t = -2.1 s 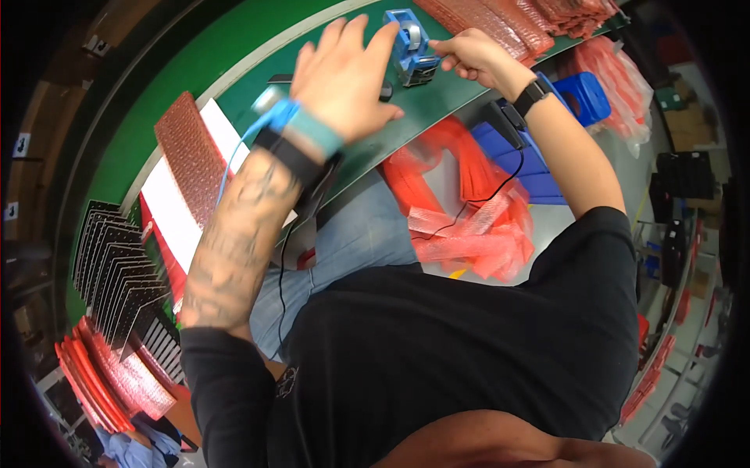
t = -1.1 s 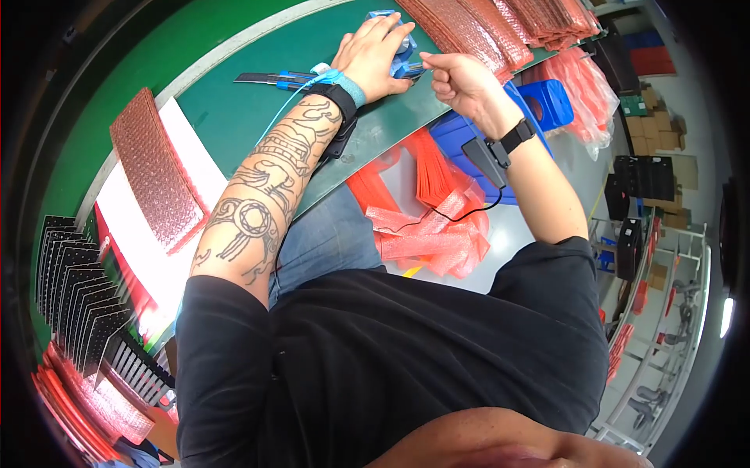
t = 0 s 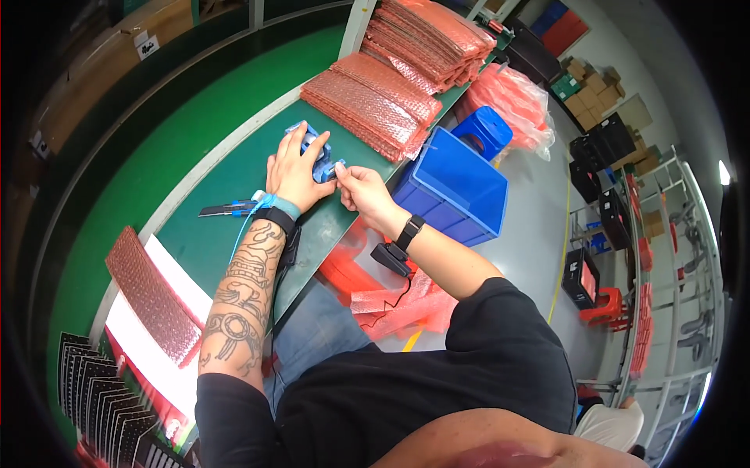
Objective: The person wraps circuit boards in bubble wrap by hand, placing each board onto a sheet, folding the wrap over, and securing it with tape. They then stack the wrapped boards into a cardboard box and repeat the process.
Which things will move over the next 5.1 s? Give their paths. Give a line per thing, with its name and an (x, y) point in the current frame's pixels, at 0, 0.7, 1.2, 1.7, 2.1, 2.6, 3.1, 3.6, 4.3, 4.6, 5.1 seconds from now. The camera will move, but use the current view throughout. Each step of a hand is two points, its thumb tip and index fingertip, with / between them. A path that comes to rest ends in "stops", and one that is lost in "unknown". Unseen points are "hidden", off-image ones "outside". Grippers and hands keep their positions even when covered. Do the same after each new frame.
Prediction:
bubble-wrapped board bundle: (152, 295) (152, 295) (150, 308) (168, 304) (173, 309) (178, 344) (186, 367) (191, 372) stops
piece of clear tape: (336, 166) hidden hidden hidden hidden hidden hidden hidden (243, 417) stops
left hand: (330, 183)/(327, 134) (327, 218)/(316, 167) (231, 374)/(198, 363) (246, 371)/(227, 367) (235, 369)/(229, 371) (212, 376)/(209, 375) (230, 403)/(219, 401) (237, 407)/(223, 406) (256, 424)/(240, 423) (254, 422)/(241, 424) (251, 424)/(245, 431)
right hand: (336, 163)/(340, 184) (344, 187)/(345, 196) (182, 323)/(153, 296) (191, 321)/(151, 298) (189, 312)/(171, 300) (221, 384)/(226, 378) (237, 392)/(232, 389) (246, 393)/(239, 392) (264, 411)/(248, 415) (264, 409)/(250, 415) (258, 413)/(241, 408)

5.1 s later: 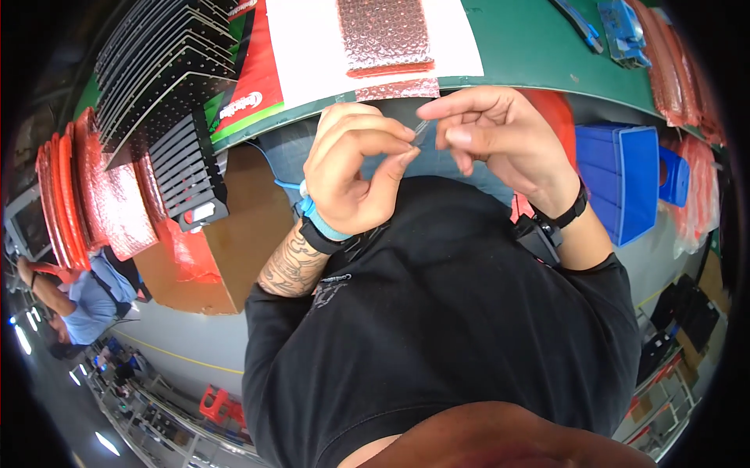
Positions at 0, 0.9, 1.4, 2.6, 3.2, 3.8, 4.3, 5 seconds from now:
bubble-wrapped board bundle: (384, 30) (387, 24) (382, 26) (386, 23) (383, 20) (379, 8) (377, 10) outside
piece of clear tape: (421, 126) (441, 97) (461, 103) (426, 48) (402, 68) (397, 69) (393, 40) hidden
left hand: (408, 147)/(399, 145) (388, 111)/(380, 90) (382, 103)/(379, 100) (392, 76)/(383, 66) (384, 71)/(382, 62) (388, 68)/(384, 60) (385, 73)/(377, 71) (360, 6)/(370, 2)
right hand: (457, 136)/(427, 115) (455, 96)/(459, 95) (477, 93)/(482, 77) (432, 56)/(421, 9) (410, 71)/(429, 59) (404, 70)/(422, 44) (410, 31)/(434, 7) (408, 14)/(408, 20)

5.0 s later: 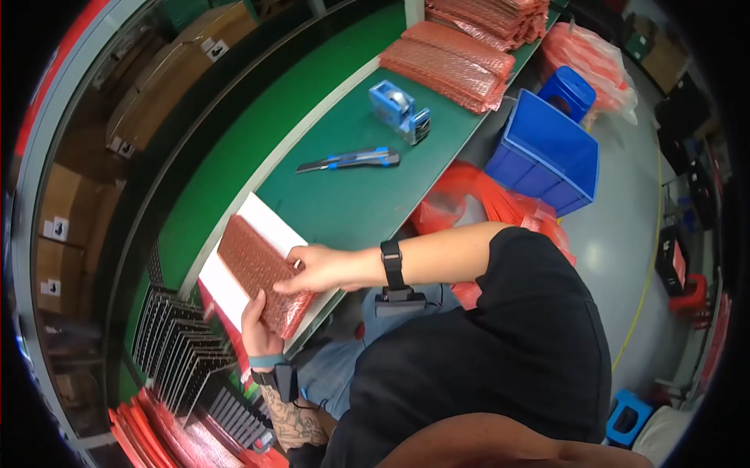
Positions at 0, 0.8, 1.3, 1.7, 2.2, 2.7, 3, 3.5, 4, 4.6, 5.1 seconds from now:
bubble-wrapped board bundle: (262, 273) (471, 30) (460, 35) (457, 35) (453, 34) hidden hidden hidden hidden (453, 49) (453, 49)
long pink bubble wrap strip: hidden hidden hidden hidden hidden (435, 228) (435, 228) (426, 208) (470, 173) (514, 309) (427, 318)
left hand: (260, 292)/(265, 279) (316, 237)/(312, 226) (313, 254)/(307, 245) unknown
right hand: (279, 289)/(288, 277) (522, 45)/(512, 41) (492, 58)/(503, 37) (493, 65)/(495, 34) (498, 72)/(491, 39) unknown

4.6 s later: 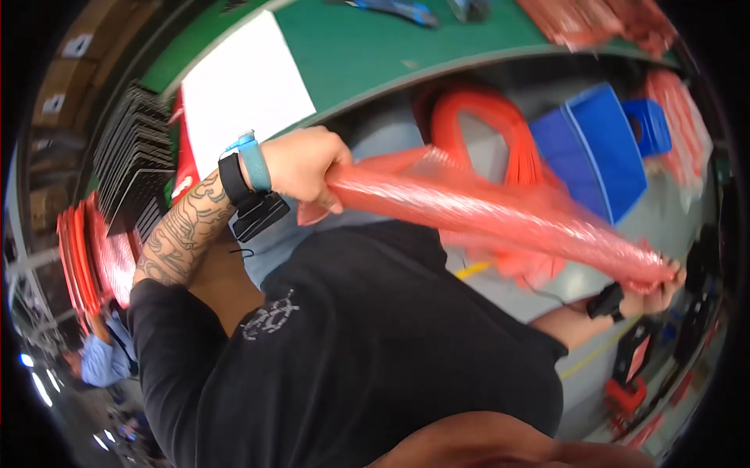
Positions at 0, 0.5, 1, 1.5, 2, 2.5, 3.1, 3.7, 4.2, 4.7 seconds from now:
long pink bubble wrap strip: (486, 213) (370, 183) (117, 207) (122, 86) (108, 119) (109, 140) (138, 164) (112, 167) (196, 178) (172, 173)
black perforated circuit board: outside outside outside outside outside outside (173, 115) (171, 122) (210, 123) (152, 86)
left hand: (340, 212)/(342, 189) (234, 192)/(228, 178) (293, 163)/(294, 150) (279, 133)/(284, 114) (235, 145)/(235, 138) (230, 140)/(237, 137) (244, 144)/(250, 132) (229, 153)/(236, 142) (253, 160)/(258, 148) (244, 137)/(243, 116)
right hand: (668, 284)/(676, 276) (615, 217)/(618, 206) (341, 159)/(324, 114) (254, 64)/(262, 64) outside outside (235, 103)/(239, 80) (248, 118)/(247, 94) (222, 78)/(218, 64) (155, 26)/(154, 26)

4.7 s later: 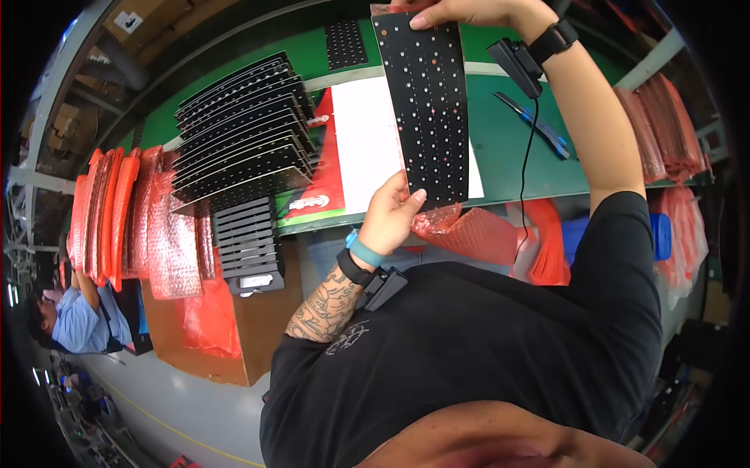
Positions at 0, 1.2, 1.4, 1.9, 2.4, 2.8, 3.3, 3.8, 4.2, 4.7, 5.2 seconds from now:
long pink bubble wrap strip: (451, 225) (462, 188) (468, 170) (471, 160) (434, 151) (433, 147) (431, 142) (430, 148) (390, 145) (404, 143) (395, 189)
black perforated circuit board: (427, 108) (465, 95) (458, 70) (448, 135) (429, 141) (436, 137) (431, 122) (421, 140) (379, 139) (393, 138) (373, 140)
black perforated circuit board: (346, 43) (346, 43) (346, 43) (346, 43) (346, 43) (346, 43) (346, 43) (479, 45) (483, 35) (487, 25) (407, 124)
left hand: (423, 191)/(426, 169) (444, 174)/(444, 162) (444, 152)/(450, 144) (434, 123)/(462, 114) (415, 161)/(452, 159) (424, 181)/(444, 177) (431, 184)/(439, 172) (420, 177)/(420, 167) (395, 175)/(392, 162) (398, 179)/(396, 167) (386, 186)/(388, 166)
right hand: (415, 31)/(403, 25) outside outside (500, 157)/(487, 149) (463, 188)/(445, 179) (459, 206)/(447, 196) (455, 209)/(449, 208) (466, 33)/(469, 34) (464, 37)/(481, 33) (485, 18)/(493, 17) (435, 133)/(435, 111)

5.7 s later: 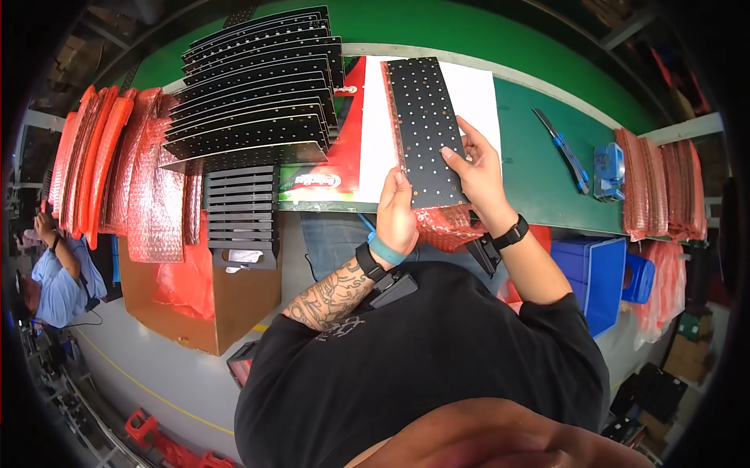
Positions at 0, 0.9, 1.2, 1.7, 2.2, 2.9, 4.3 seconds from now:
long pink bubble wrap strip: (443, 225) (458, 237) (470, 161) (475, 134) (610, 153) (464, 150) (439, 121)
black perforated circuit board: (427, 131) (444, 133) (535, 106) (486, 122) (647, 238) (470, 174) (454, 118)
left hand: (400, 172)/(418, 160) (437, 204)/(423, 172) (443, 154)/(435, 130) (454, 106)/(462, 93) (534, 139)/(545, 103) (458, 126)/(480, 125) (402, 45)/(410, 53)
right hand: (441, 152)/(454, 119) (437, 65)/(430, 44) (582, 87)/(570, 44) (557, 142)/(543, 125) (661, 321)/(685, 301) (486, 227)/(472, 201) (478, 167)/(481, 147)

